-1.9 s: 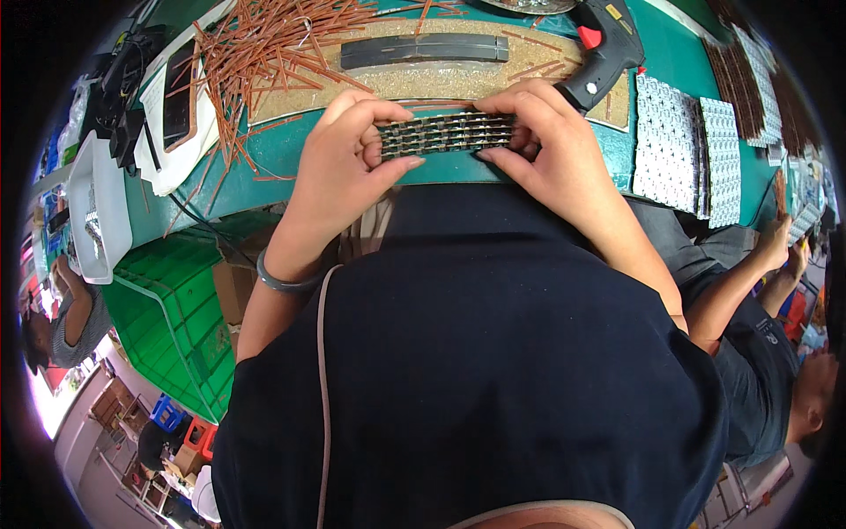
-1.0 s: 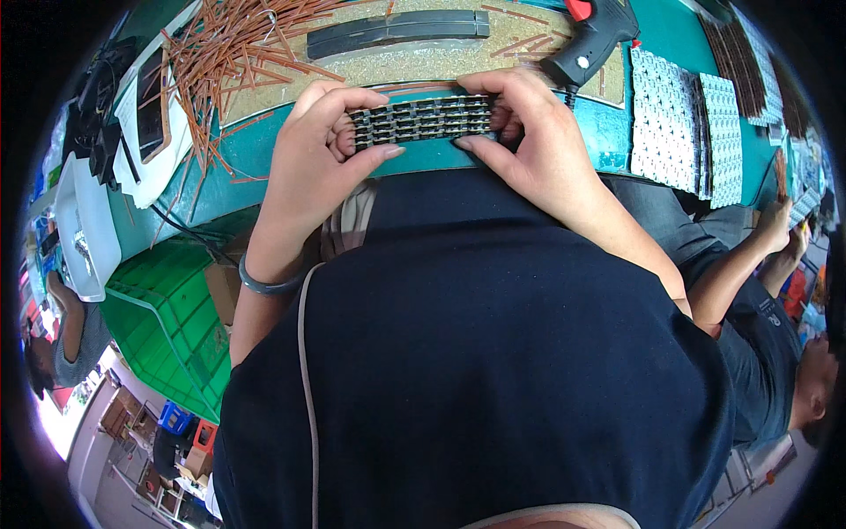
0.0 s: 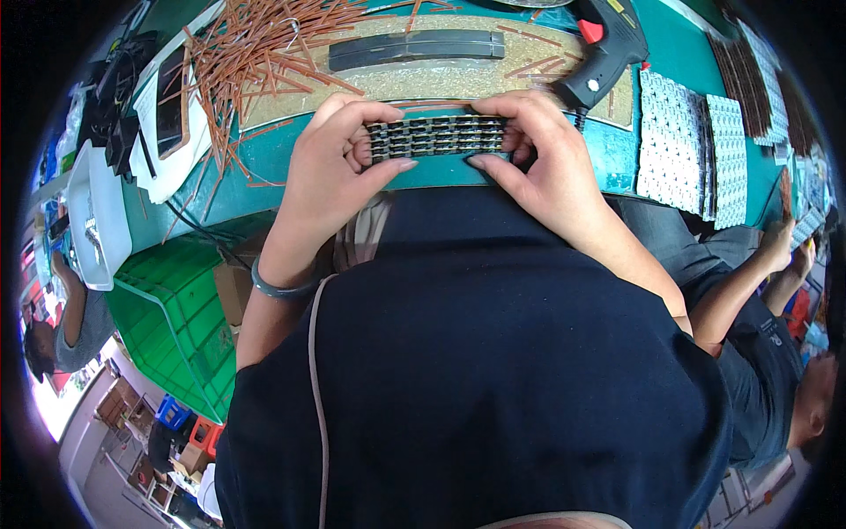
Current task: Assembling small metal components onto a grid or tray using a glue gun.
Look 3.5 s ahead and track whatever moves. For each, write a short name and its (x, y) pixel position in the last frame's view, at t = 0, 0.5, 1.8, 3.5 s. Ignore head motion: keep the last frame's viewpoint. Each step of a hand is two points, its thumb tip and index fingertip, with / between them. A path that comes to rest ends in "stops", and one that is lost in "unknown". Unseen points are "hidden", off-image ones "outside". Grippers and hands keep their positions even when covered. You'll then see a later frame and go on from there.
stack of metal-backed circuit strips: (436, 136) (436, 141) (452, 131) (392, 31)
left hand: (403, 168)/(397, 119) (408, 168)/(399, 126) (448, 105)/(494, 94) outside/(475, 12)
right hand: (484, 159)/(480, 109) (482, 160)/(477, 117) (483, 110)/(461, 57) unknown

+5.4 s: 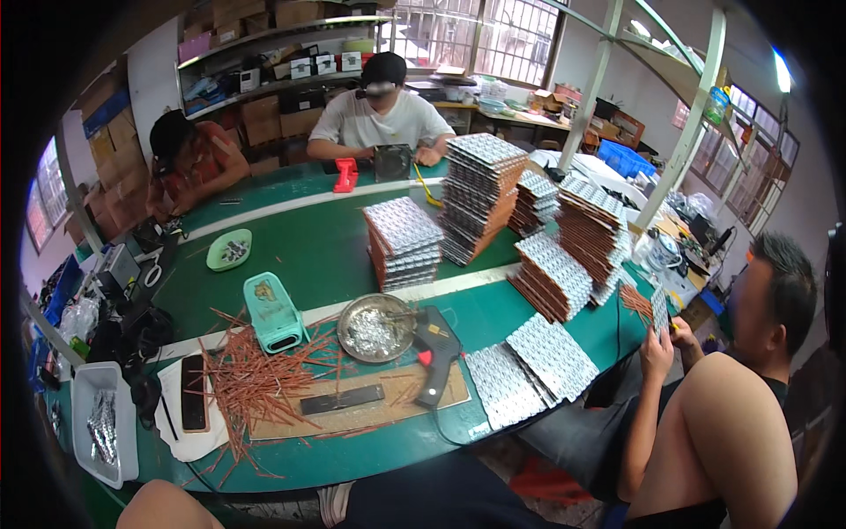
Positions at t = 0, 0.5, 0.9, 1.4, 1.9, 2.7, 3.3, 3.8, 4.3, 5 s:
stack of metal-backed circuit strips: hidden hidden (310, 358) (382, 415) (399, 429) (373, 450) stops
right hand: (741, 256)/(748, 254) (764, 372)/(779, 368) unknown

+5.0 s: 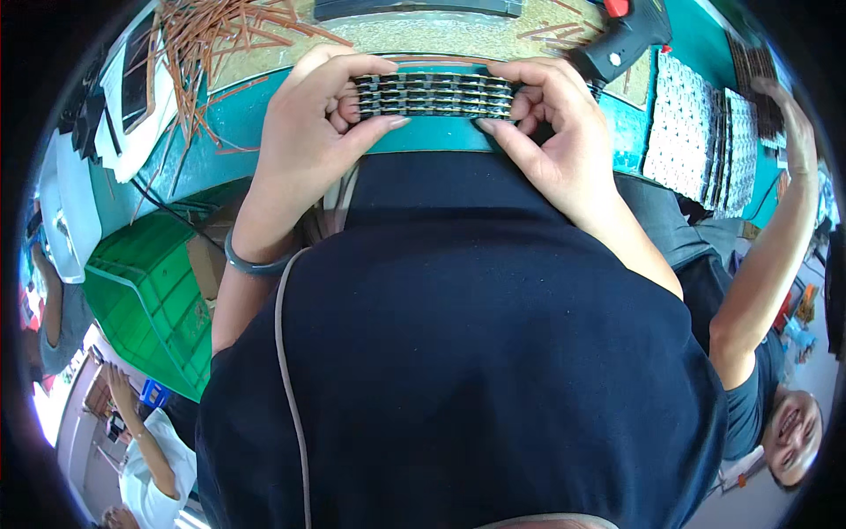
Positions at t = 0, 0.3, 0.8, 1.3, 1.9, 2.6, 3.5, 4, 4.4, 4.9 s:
stack of metal-backed circuit strips: (434, 95) (432, 92) (434, 92) (430, 91) (460, 89) (456, 104) (449, 101) (449, 98) (453, 100) (436, 106)
left hand: (394, 123)/(391, 71) (392, 116)/(391, 66) (398, 121)/(397, 70) (411, 129)/(396, 51) (449, 123)/(458, 60) (416, 33)/(506, 110) (426, 37)/(515, 111) (425, 37)/(516, 109) (446, 134)/(453, 62) (399, 142)/(404, 76)
right hand: (490, 121)/(497, 74) (485, 115)/(491, 69) (484, 111)/(484, 62) (484, 116)/(483, 65) (486, 111)/(480, 62) (554, 32)/(487, 18) (548, 33)/(484, 28) (550, 33)/(490, 29) (488, 120)/(484, 70) (484, 137)/(477, 73)

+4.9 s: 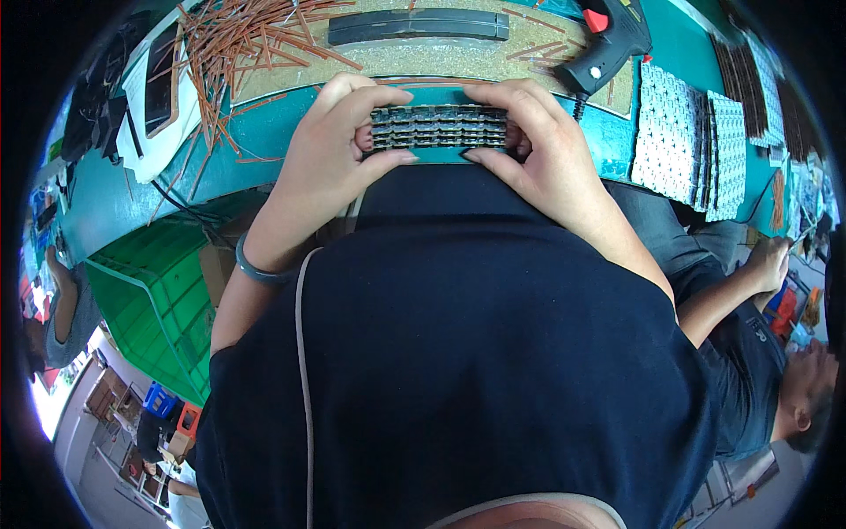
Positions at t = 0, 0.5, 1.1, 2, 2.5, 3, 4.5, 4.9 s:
stack of metal-backed circuit strips: (439, 128) (439, 121) (436, 119) (438, 116) (451, 114) (441, 116) hidden hidden
left hand: (406, 161)/(410, 100) (405, 152)/(405, 99) (402, 154)/(405, 100) (401, 149)/(404, 97) (442, 145)/(453, 82) (414, 67)/(488, 123) (67, 198)/(61, 193) (87, 184)/(80, 191)
right hand: (482, 156)/(474, 97) (489, 146)/(486, 90) (488, 144)/(495, 90) (489, 141)/(492, 92) (485, 139)/(492, 92) (525, 56)/(491, 50) (544, 123)/(529, 88) (712, 157)/(759, 158)

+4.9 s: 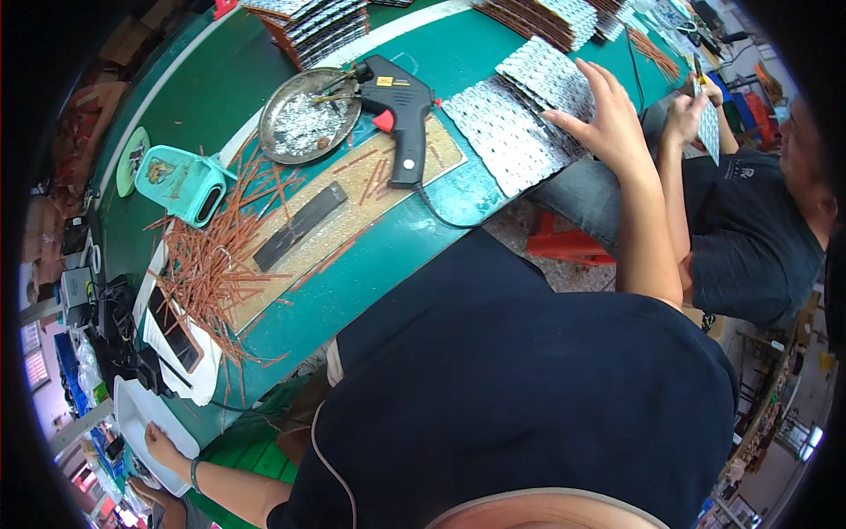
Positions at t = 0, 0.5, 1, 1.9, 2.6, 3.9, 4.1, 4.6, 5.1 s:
metal-backed circuit panel with round components: (549, 79) (528, 79) (587, 78) (354, 224) (355, 239) (342, 248) (350, 262) (345, 255) (349, 247)
left hand: (151, 418)/(147, 424) (177, 321)/(164, 300) (244, 288)/(235, 261) (246, 241)/(279, 211) (245, 253)/(283, 252) (250, 254)/(289, 216) (264, 250)/(309, 206) (258, 244)/(307, 203) (287, 236)/(303, 211)
right hand: (550, 109)/(577, 61) (548, 116)/(564, 78) (608, 85)/(611, 74) (395, 155)/(375, 156) (376, 179)/(356, 167) (377, 159)/(345, 179) (370, 172)/(345, 192) (370, 170)/(349, 191) (375, 164)/(351, 175)

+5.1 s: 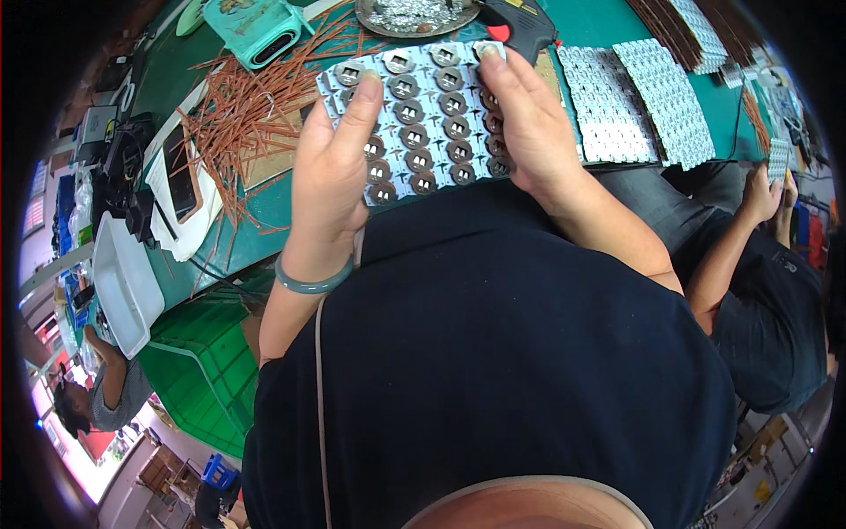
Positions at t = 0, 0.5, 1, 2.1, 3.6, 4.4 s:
metal-backed circuit panel with round components: (420, 123) (414, 136) (405, 141) (406, 160) stops
left hand: (357, 85)/(384, 71) (360, 91)/(395, 88) (384, 124)/(403, 101) (384, 191)/(376, 138) (385, 191)/(374, 154) (388, 186)/(375, 151)
right hand: (488, 55)/(453, 57) (435, 77)/(408, 83) (430, 74)/(394, 102) (449, 170)/(432, 127) stops

